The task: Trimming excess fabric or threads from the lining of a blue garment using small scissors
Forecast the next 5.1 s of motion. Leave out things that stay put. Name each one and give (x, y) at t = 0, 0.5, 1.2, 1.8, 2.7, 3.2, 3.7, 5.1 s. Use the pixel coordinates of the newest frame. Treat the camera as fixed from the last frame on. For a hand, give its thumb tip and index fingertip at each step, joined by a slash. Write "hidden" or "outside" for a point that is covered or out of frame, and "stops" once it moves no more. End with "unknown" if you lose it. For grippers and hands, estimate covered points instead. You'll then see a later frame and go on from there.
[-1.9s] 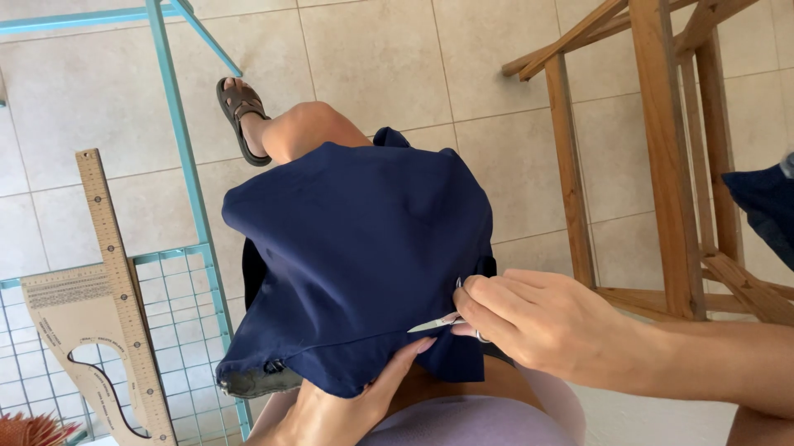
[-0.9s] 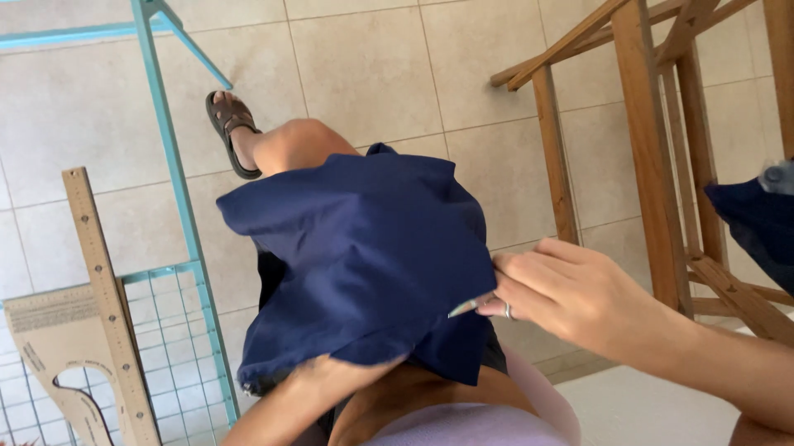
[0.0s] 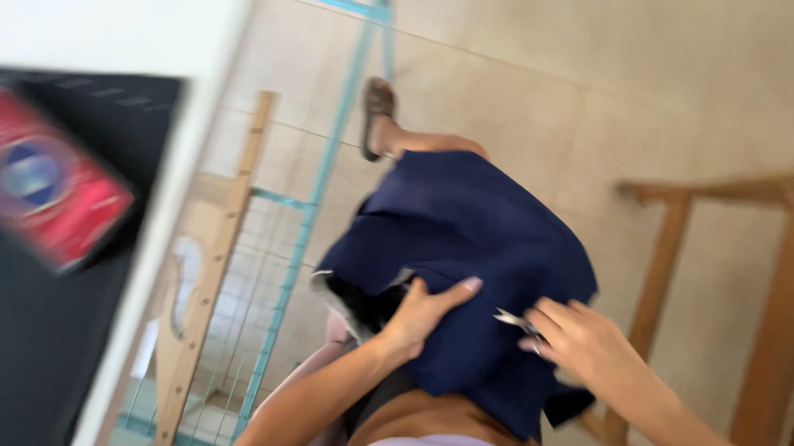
navy blue lined garment: (462, 273) (433, 264) (447, 277) (449, 274) (452, 276) (453, 278) (453, 281) (462, 274)
small silver scissors: (521, 323) (516, 319) (555, 333) (510, 367) (498, 363) (495, 360) (495, 361) (511, 344)
left hand: (476, 285)/(476, 276) (449, 293)/(450, 273) (459, 327)/(456, 295) (458, 336)/(442, 299) (467, 351)/(454, 310) (470, 355)/(461, 320) (472, 360)/(464, 332) (480, 369)/(477, 317)
right hand: (525, 345)/(529, 318) (519, 332)/(514, 316) (553, 373)/(550, 332) (510, 389)/(532, 375) (498, 379)/(516, 368) (497, 369)/(512, 358) (495, 370)/(519, 368) (480, 331)/(512, 331)

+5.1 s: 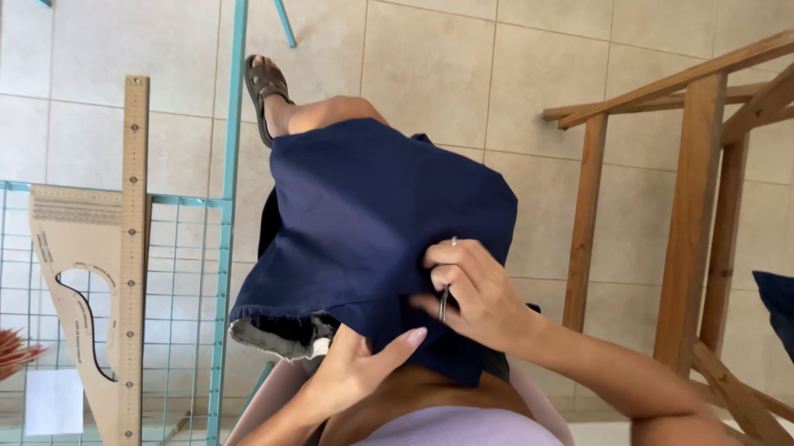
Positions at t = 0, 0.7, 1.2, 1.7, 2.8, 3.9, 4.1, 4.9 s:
navy blue lined garment: (382, 238) (404, 222) (383, 213) (374, 218) (398, 232) stops
small silver scissors: (444, 301) (487, 281) (475, 281) (469, 289) (458, 319) (448, 300) stops
left hand: (417, 333)/(407, 280) (373, 145)/(368, 158) (382, 281)/(355, 261) (384, 290)/(394, 308) (407, 295)/(341, 312) (411, 303)/(358, 327) (413, 303)/(360, 327) (415, 305)/(376, 323)
right hand: (411, 295)/(442, 288) (484, 267)/(468, 256) (477, 247)/(451, 255) (467, 247)/(440, 257) (446, 351)/(465, 324) (431, 315)/(459, 293) (437, 308)/(469, 300) (435, 304)/(466, 294)

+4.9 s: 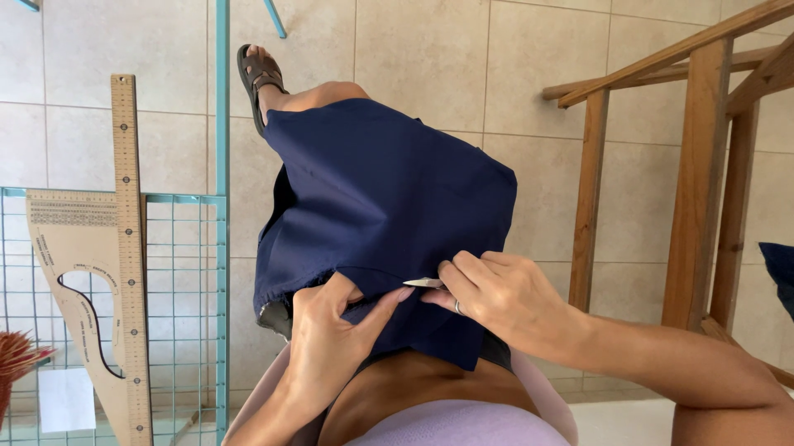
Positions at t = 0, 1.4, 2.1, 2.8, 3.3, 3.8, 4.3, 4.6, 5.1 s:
small silver scissors: (439, 284) (459, 308) (451, 290) (456, 292) stops
left hand: (403, 291)/(364, 312) (411, 299)/(365, 318) (410, 298)/(373, 315) (412, 298)/(371, 320) (411, 299)/(378, 315) (412, 300)/(374, 322) (414, 301)/(371, 325) (416, 301)/(375, 324) (416, 303)/(379, 324)
right hand: (425, 290)/(455, 278) (446, 354)/(450, 323) (441, 295)/(481, 292) (446, 292)/(490, 297) (447, 289)/(491, 295) (450, 291)/(494, 299) stops

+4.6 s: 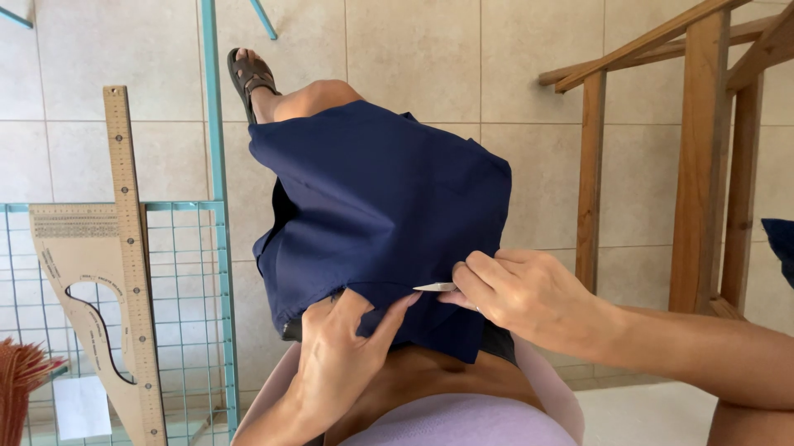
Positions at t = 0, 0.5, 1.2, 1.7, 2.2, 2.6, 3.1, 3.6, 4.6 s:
small silver scissors: (449, 287) (450, 289) (454, 293) (467, 288) (470, 306) (472, 321) (444, 312) (449, 293) (451, 287)
left hand: (408, 298)/(368, 323) (408, 299)/(372, 323) (415, 303)/(370, 334) (413, 299)/(398, 302) (426, 287)/(416, 273) (372, 261)/(360, 279) (406, 287)/(363, 316) (405, 298)/(335, 329) (408, 300)/(353, 328)
right hand: (440, 290)/(485, 290) (443, 291)/(486, 290) (441, 299)/(488, 300) (438, 275)/(441, 259) (463, 281)/(448, 268) (459, 281)/(449, 283) (436, 331)/(454, 303) (436, 302)/(458, 281) (450, 281)/(461, 261)

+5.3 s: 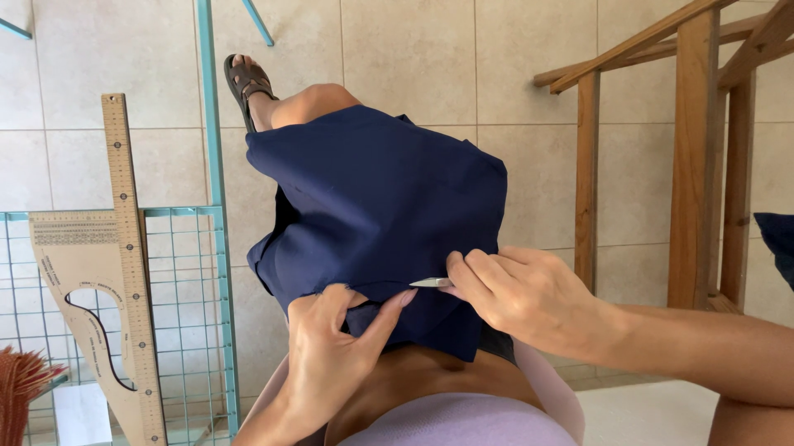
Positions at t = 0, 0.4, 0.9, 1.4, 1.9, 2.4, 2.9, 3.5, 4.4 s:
navy blue lined garment: (380, 224) (379, 225) (379, 224) (379, 226) (379, 227) (381, 227) (382, 228) (381, 227) (362, 217)
small silver scissors: (445, 282) (446, 285) (447, 287) (445, 287) (445, 291) (450, 293) (449, 297) (450, 299) (419, 267)
left hand: (404, 296)/(355, 325) (405, 299)/(358, 327) (407, 300)/(367, 323) (408, 301)/(371, 318) (410, 305)/(374, 323) (409, 307)/(377, 318) (406, 310)/(381, 322) (408, 309)/(385, 325) (400, 290)/(383, 268)
right hand: (446, 277)/(456, 258) (446, 280)/(460, 265) (443, 287)/(456, 264) (441, 287)/(457, 264) (436, 297)/(466, 278) (441, 296)/(472, 277) (437, 309)/(484, 302) (433, 315)/(483, 302) (407, 238)/(397, 244)

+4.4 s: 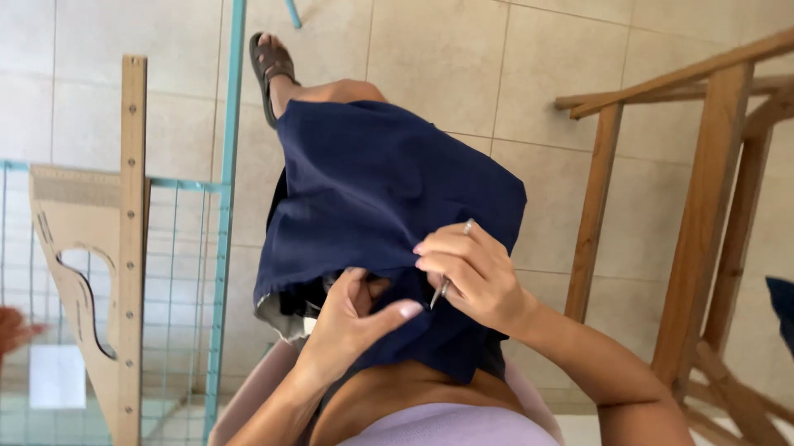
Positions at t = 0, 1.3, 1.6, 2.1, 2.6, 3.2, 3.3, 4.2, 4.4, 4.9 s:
small silver scissors: (442, 287) (444, 310) (443, 307) (445, 308) (448, 308) (449, 306) (451, 307) (448, 303) stops
left hand: (415, 305)/(398, 279) (402, 305)/(352, 338) (407, 307)/(363, 339) (409, 306)/(356, 339) (412, 308)/(366, 337) (419, 311)/(390, 337) (418, 311)/(395, 333) (423, 310)/(392, 337) (423, 310)/(386, 336) (418, 308)/(399, 331)
right hand: (432, 256)/(422, 260) (441, 335)/(469, 310) (437, 332)/(464, 304) (438, 337)/(464, 308) (438, 337)/(470, 309) (438, 335)/(470, 303) (441, 345)/(473, 308) (442, 338)/(470, 297) (445, 324)/(481, 303) (442, 324)/(475, 295)

